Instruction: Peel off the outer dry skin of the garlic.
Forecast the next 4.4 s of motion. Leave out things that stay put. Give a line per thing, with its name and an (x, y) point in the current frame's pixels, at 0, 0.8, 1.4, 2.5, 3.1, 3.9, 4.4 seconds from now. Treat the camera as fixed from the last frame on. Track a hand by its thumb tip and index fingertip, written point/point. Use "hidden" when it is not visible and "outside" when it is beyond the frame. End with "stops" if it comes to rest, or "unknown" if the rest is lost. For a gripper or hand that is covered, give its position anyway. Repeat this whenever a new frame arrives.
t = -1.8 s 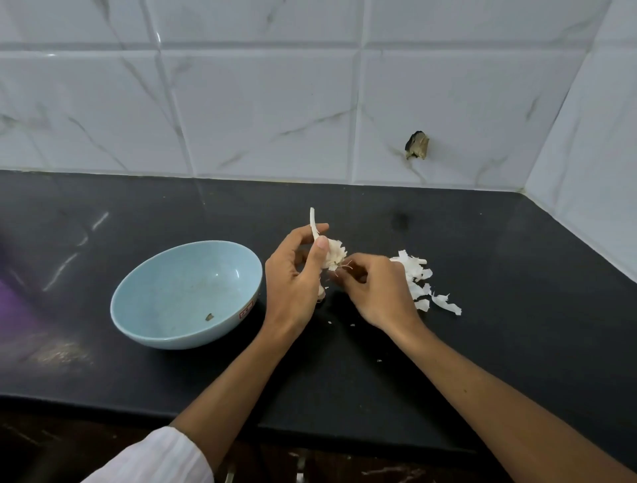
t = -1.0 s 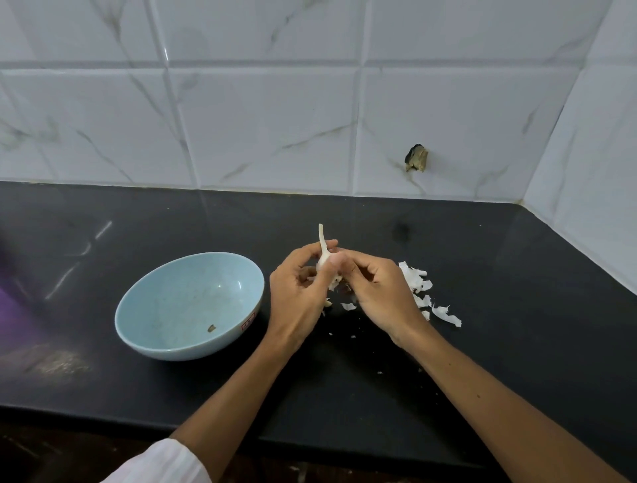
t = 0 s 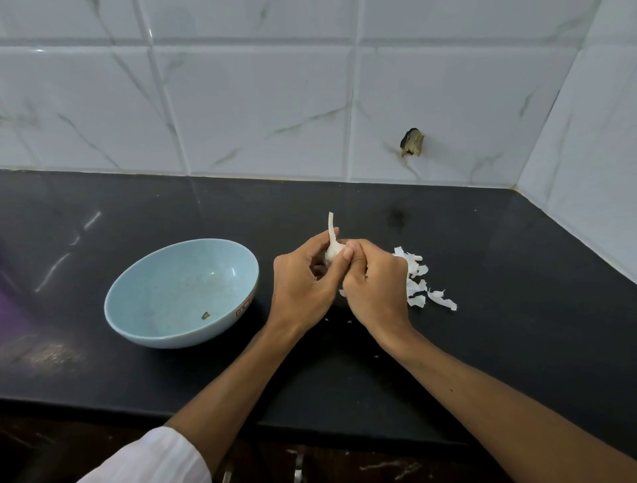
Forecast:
garlic bulb with long stem: (334, 251) (332, 253) (317, 248) (299, 252) (301, 256) (320, 245) (328, 242)
left hand: (346, 247)/(340, 226) (340, 257)/(342, 263) (299, 237)/(320, 230) (328, 235)/(324, 251) (327, 238)/(325, 254) (322, 230)/(337, 215) (343, 237)/(327, 221)
right hand: (358, 245)/(337, 250) (336, 252)/(342, 272) (351, 242)/(335, 254) (343, 245)/(341, 242) (330, 251)/(326, 241) (329, 242)/(322, 228) (345, 234)/(339, 229)

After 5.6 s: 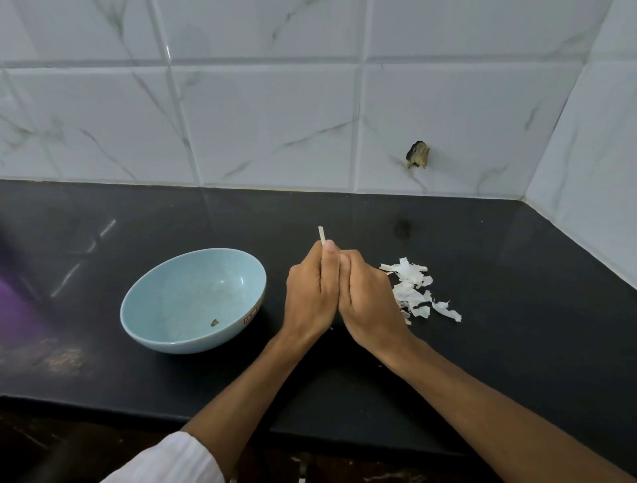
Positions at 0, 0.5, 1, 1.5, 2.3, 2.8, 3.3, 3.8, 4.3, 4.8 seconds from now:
garlic bulb with long stem: (328, 251) (329, 257) (342, 269) (331, 269) (318, 257) (320, 250) (322, 248) (336, 249) (342, 254) (343, 255)
left hand: (331, 243)/(335, 273) (324, 249)/(341, 273) (323, 250)/(347, 269) (319, 241)/(336, 270) (301, 237)/(321, 254) (303, 234)/(322, 245) (309, 231)/(326, 247) (336, 244)/(341, 248) (341, 253)/(347, 255) (334, 250)/(335, 248)
right hand: (336, 257)/(330, 269) (338, 258)/(330, 271) (357, 246)/(345, 277) (344, 240)/(324, 266) (348, 249)/(336, 255) (328, 284)/(320, 276) (365, 258)/(357, 259) (337, 251)/(331, 237) (361, 248)/(347, 252) (365, 236)/(341, 245)

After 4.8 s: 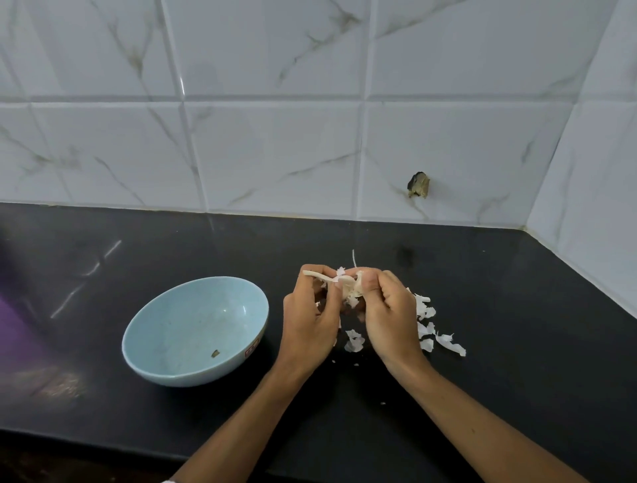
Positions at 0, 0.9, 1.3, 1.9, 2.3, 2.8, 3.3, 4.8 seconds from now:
garlic bulb with long stem: (345, 286) (326, 286) (317, 282) (323, 277) (353, 261) (360, 268) (374, 274) (351, 291)
garlic clove with long thin tip: (359, 282) (363, 316) (366, 303) hidden hidden hidden hidden hidden
left hand: (337, 280)/(337, 278) (332, 282)/(323, 292) (315, 275)/(311, 284) (313, 267)/(313, 263) (349, 260)/(352, 256) (371, 263)/(359, 264) (370, 268)/(371, 275) (342, 243)/(334, 277)
right hand: (367, 267)/(343, 275) (369, 273)/(340, 292) (370, 267)/(348, 278) (325, 312)/(322, 302) (352, 262)/(343, 253) (364, 260)/(352, 261) (381, 269)/(364, 273) (365, 267)/(346, 277)

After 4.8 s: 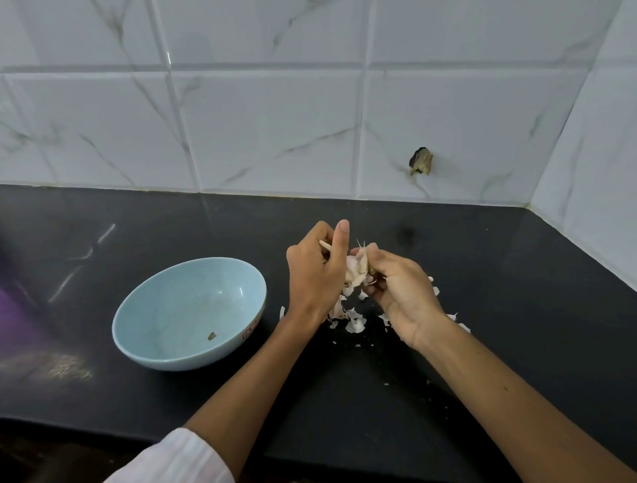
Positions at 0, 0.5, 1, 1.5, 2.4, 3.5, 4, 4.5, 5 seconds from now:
garlic bulb with long stem: (352, 271) (343, 273) (341, 274) (341, 260) (361, 248) (379, 259) (382, 261) (373, 255) (366, 247)
left hand: (343, 221)/(334, 257) (334, 225)/(325, 260) (335, 222)/(326, 257) (321, 216)/(316, 249) (365, 238)/(345, 239) (374, 256)/(374, 259) (377, 263)/(382, 254) (358, 253)/(369, 246) (370, 240)/(362, 233)
right hand: (367, 246)/(348, 257) (346, 260)/(335, 268) (340, 257)/(331, 267) (351, 283)/(345, 268) (361, 231)/(351, 243) (379, 234)/(365, 249) (397, 242)/(375, 247) (401, 237)/(374, 242) (399, 223)/(382, 221)

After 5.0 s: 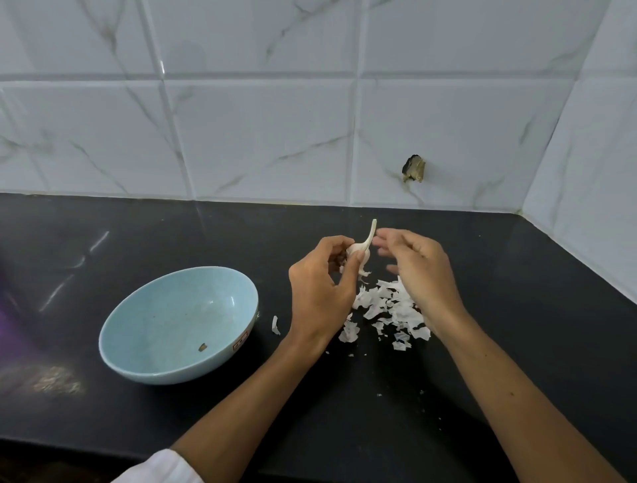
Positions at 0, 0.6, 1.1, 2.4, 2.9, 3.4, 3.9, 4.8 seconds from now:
garlic bulb with long stem: (358, 255) (351, 258) (366, 259) (345, 263) (350, 253) (358, 257) (364, 253) (357, 253)
left hand: (363, 249)/(354, 241) (346, 237)/(349, 256) (354, 250)/(346, 280) (339, 234)/(332, 274) (335, 230)/(354, 272) (345, 238)/(373, 269) (359, 250)/(349, 253) (355, 243)/(359, 247)
right hand: (391, 231)/(374, 229) (353, 254)/(347, 251) (373, 243)/(366, 247) (340, 262)/(331, 247) (360, 251)/(352, 236) (368, 243)/(351, 243) (372, 237)/(360, 243) (352, 250)/(357, 243)

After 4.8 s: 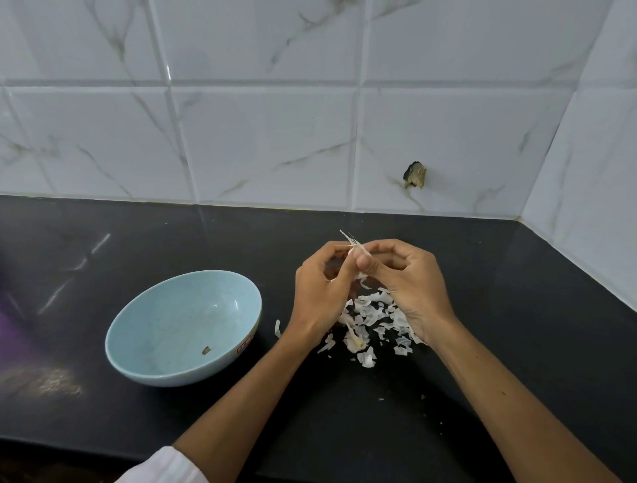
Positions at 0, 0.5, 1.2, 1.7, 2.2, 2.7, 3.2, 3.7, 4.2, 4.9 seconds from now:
garlic bulb with long stem: (360, 258) (362, 264) (331, 249) (336, 250) (359, 258) (356, 262) (354, 265) (379, 258) (355, 283) (360, 270)
slender garlic clove: hidden hidden hidden hidden hidden hidden (338, 249) (327, 263) (333, 275) hidden
left hand: (358, 249)/(362, 252) (354, 261)/(361, 270) (315, 235)/(329, 235) (319, 236)/(332, 237) (351, 250)/(358, 244) (351, 253)/(355, 242) (331, 247)/(340, 239) (323, 255)/(331, 252) (328, 273)/(334, 272) (354, 262)/(364, 258)
right hand: (355, 255)/(359, 248) (371, 266)/(356, 260) (341, 283)/(340, 281) (341, 296)/(341, 298) (364, 240)/(354, 245) (354, 252)/(355, 244) (362, 244)/(360, 247) (387, 241)/(383, 241) (355, 261)/(347, 262) (373, 256)/(365, 257)

